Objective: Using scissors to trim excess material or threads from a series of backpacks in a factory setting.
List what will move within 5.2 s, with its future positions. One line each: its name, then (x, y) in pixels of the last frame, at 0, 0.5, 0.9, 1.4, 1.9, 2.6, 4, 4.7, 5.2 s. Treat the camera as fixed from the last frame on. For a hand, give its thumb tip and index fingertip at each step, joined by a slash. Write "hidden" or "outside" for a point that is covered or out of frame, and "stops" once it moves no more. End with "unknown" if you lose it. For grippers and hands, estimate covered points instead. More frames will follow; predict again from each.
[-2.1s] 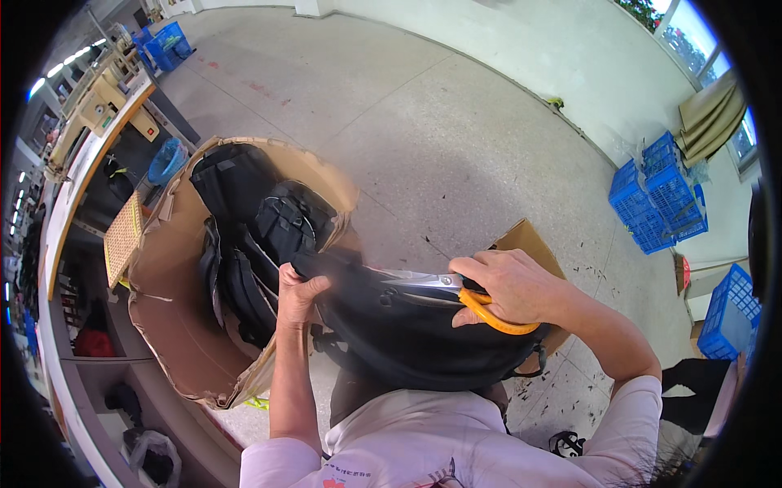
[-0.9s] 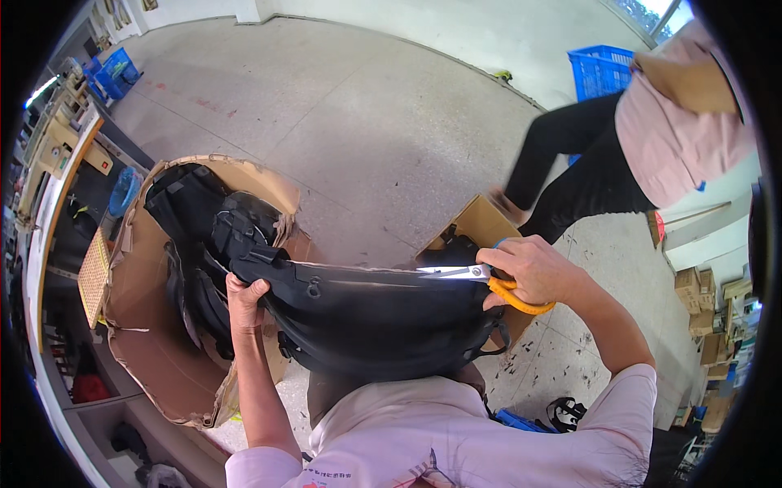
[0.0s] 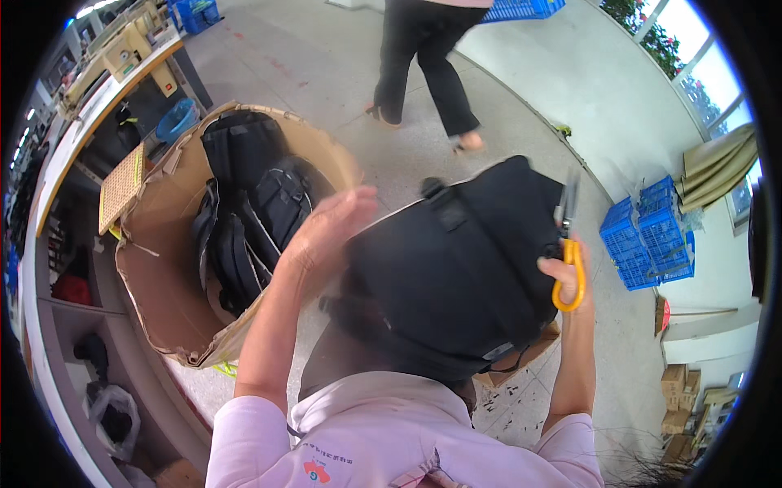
orange-handled scissors: (568, 240) (600, 257) (645, 278) (653, 326) (543, 342) (542, 300) (511, 293) (503, 269) (496, 265)
black backpack panel: (458, 262) (502, 288) (556, 294) (599, 281) (474, 285) (412, 324) (397, 285) stops
left hand: (358, 197)/(369, 195) (442, 277)/(439, 280) (510, 289)/(506, 291) (500, 298)/(488, 266) (473, 257)/(491, 228) (422, 312)/(450, 313) (376, 213)/(400, 205) (382, 215)/(409, 210) (381, 217)/(408, 213)
right hand: (539, 265)/(547, 225) (583, 267)/(584, 247) (630, 285)/(637, 265) (648, 322)/(646, 306) (536, 340)/(539, 331) (534, 338)/(545, 276) (493, 327)/(502, 276) (491, 302)/(508, 255) (484, 290)/(503, 254)

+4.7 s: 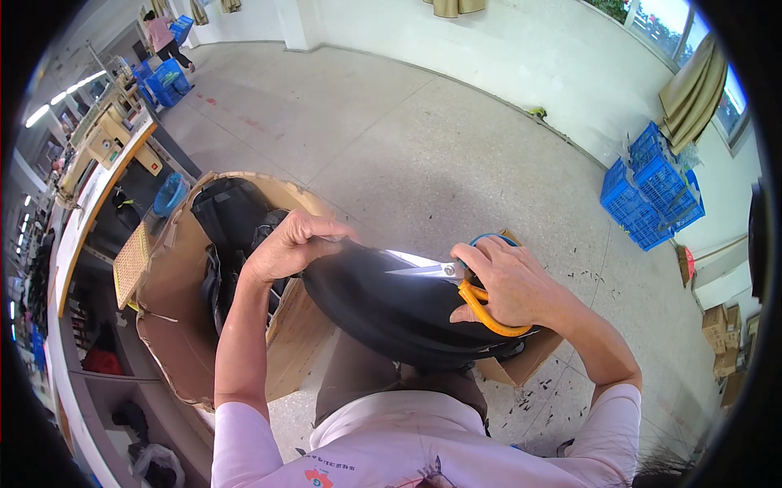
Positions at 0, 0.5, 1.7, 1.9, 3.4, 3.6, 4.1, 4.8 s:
orange-handled scissors: (459, 274) (451, 273) (487, 263) (508, 277) (571, 302) (544, 344) (562, 376) (409, 244)
black backpack panel: (397, 305) (396, 305) (395, 304) (401, 308) (479, 306) stops
black backpack panel: (218, 289) (218, 289) (218, 289) (218, 289) (218, 289) (218, 289) (221, 292) (201, 250)
left hand: (335, 251)/(356, 241) (334, 253)/(356, 244) (333, 252)/(348, 242) (334, 252)/(347, 240) (465, 254)/(463, 219) (278, 259)/(274, 246) (236, 308)/(218, 308) (184, 235)/(191, 235)
right hand: (455, 309)/(462, 259) (445, 299)/(455, 260) (468, 302)/(477, 254) (496, 319)/(502, 263) (568, 314)/(575, 295) (537, 348)/(548, 330) (553, 381)/(562, 367) (387, 263)/(389, 220)

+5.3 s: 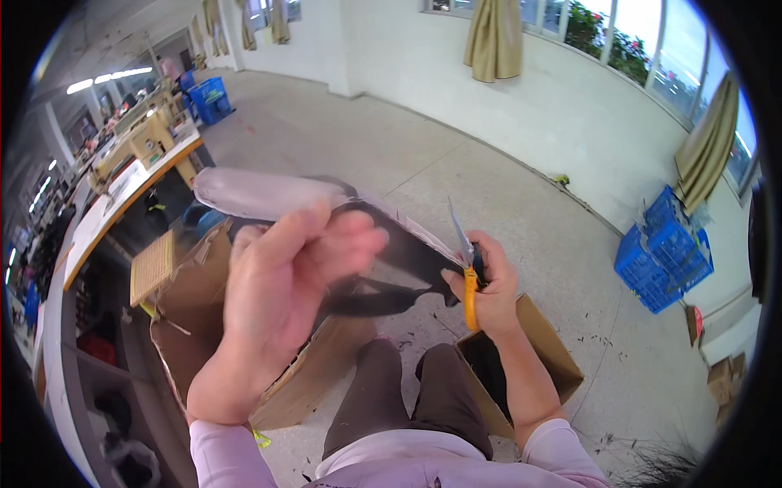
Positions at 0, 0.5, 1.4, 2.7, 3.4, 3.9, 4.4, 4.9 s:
orange-handled scissors: (468, 266) (508, 334) (508, 292) (511, 286) (509, 286) (505, 249) (518, 329) (522, 333)
black backpack panel: (367, 244) (440, 355) (465, 354) (472, 349) (472, 355) (478, 343) (409, 304) (434, 364)
left hand: (309, 209)/(337, 207) (352, 288)/(360, 267) (392, 264)/(400, 266) (422, 275)/(428, 272) (423, 284)/(431, 279) (435, 259)/(442, 235) (354, 256)/(362, 242) (410, 331)/(409, 326)
right hand: (443, 280)/(465, 237) (485, 366)/(485, 326) (491, 332)/(509, 276) (496, 313)/(517, 277) (497, 320)/(512, 276) (485, 287)/(483, 248) (496, 335)/(510, 304) (507, 369)/(523, 318)

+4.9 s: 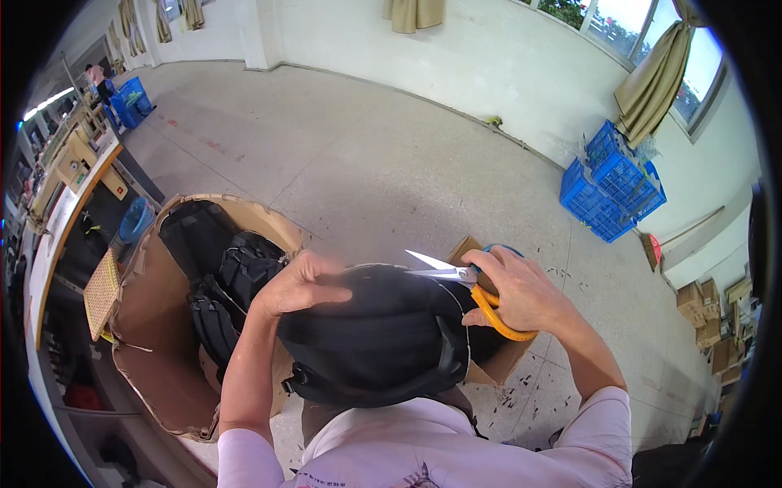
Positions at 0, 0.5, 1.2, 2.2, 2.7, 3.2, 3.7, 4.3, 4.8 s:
orange-handled scissors: (472, 279) (471, 284) (466, 285) (451, 286) (459, 300) (465, 293) (464, 293) (454, 300) (488, 252)
black backpack panel: (376, 332) (380, 337) (382, 346) (394, 353) (388, 347) (389, 351) (391, 350) (397, 343) (431, 303)
left hand: (349, 296)/(347, 291) (354, 301)/(350, 295) (361, 314)/(353, 305) (393, 322)/(393, 304) (296, 305)/(286, 291) (297, 311)/(280, 296) (295, 311)/(279, 298) (293, 314)/(292, 291) (300, 264)/(305, 248)
right hand: (463, 322)/(471, 264) (466, 319)/(474, 266) (461, 313)/(469, 274) (443, 312)/(438, 272) (450, 326)/(440, 291) (471, 336)/(464, 277) (463, 327)/(465, 288) (456, 322)/(446, 291) (478, 285)/(477, 253)

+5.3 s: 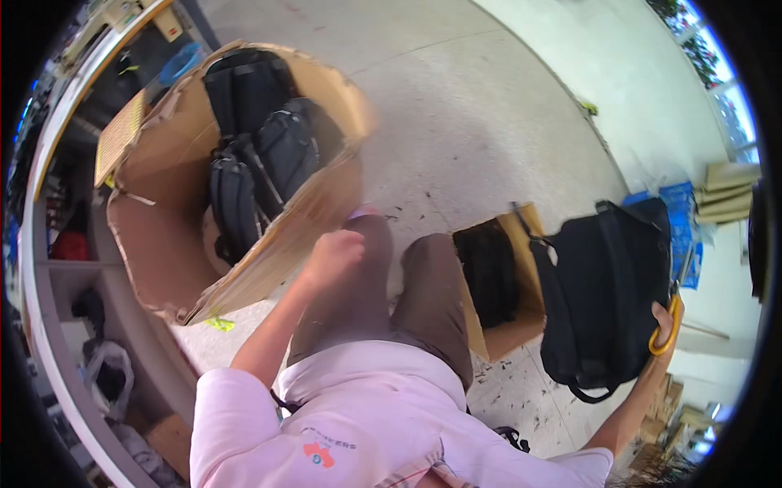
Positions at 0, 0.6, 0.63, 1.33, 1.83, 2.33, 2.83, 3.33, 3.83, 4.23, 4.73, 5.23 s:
orange-handled scissors: (674, 296) (650, 292) (648, 290) (644, 284) (581, 309) (555, 344) (542, 244) (554, 198) (496, 284) (474, 273) (456, 259) (439, 247)
black backpack panel: (605, 293) (564, 272) (561, 270) (560, 281) (489, 266) stops
black backpack panel: (232, 205) (232, 205) (232, 205) (232, 205) (232, 205) (228, 207) (184, 183) (336, 212) (418, 269) (398, 264) (377, 256) (369, 257)
left hand: (355, 250)/(357, 241) (481, 291)/(489, 293) (483, 285)/(494, 289) (501, 334)/(490, 340) (294, 192)/(297, 183) (240, 204)/(242, 200) (116, 196)/(114, 178) (150, 42)/(163, 12) (394, 154)/(396, 148) (377, 155)/(376, 147) (338, 159)/(337, 150) (331, 168)/(329, 157)
right hand: (654, 303)/(659, 272) (635, 293)/(641, 280) (632, 291)/(636, 281) (631, 285)/(636, 267) (571, 308)/(579, 298) (543, 346)/(552, 332) (522, 246)/(534, 225) (508, 218)/(545, 148) (471, 312)/(498, 267) (452, 308)/(478, 259) (436, 294)/(458, 250) (420, 280)/(442, 239)

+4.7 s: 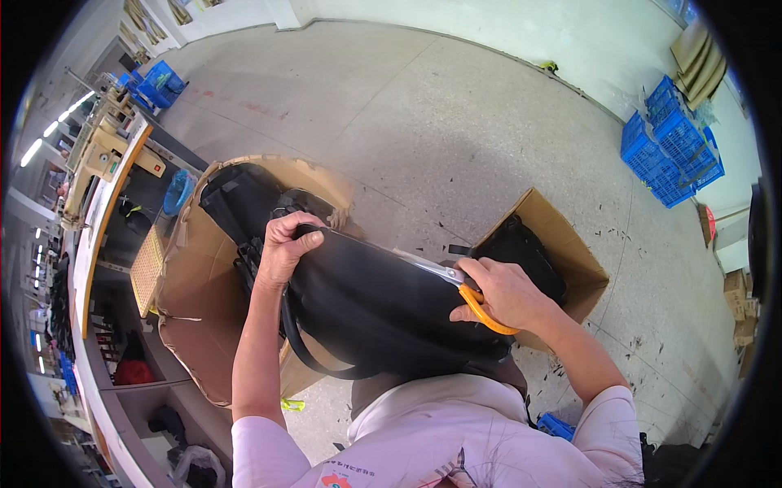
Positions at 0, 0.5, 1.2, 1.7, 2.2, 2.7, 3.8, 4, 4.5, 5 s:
orange-handled scissors: (461, 281) (440, 276) (427, 272) (448, 276) (438, 241) (441, 242) (482, 225) (489, 222) (549, 195) (579, 246)
black backpack panel: (385, 305) (375, 308) (375, 313) (372, 306) (384, 310) (380, 310) (399, 318) (402, 314) (430, 270) (436, 263)
left hand: (327, 237)/(323, 230) (322, 247)/(318, 239) (327, 252)/(327, 243) (332, 250)/(332, 229) (355, 245)/(356, 230) (364, 244)/(360, 233) (411, 246)/(382, 189) (415, 242)/(389, 187) (348, 226)/(333, 204) (352, 234)/(347, 215)
right hand: (452, 319)/(462, 272) (433, 312)/(441, 268) (420, 309)/(429, 265) (440, 305)/(436, 269) (433, 287)/(438, 218) (435, 279)/(442, 228) (471, 260)/(481, 216) (481, 261)/(491, 219) (509, 238)/(506, 193) (544, 265)/(555, 222)

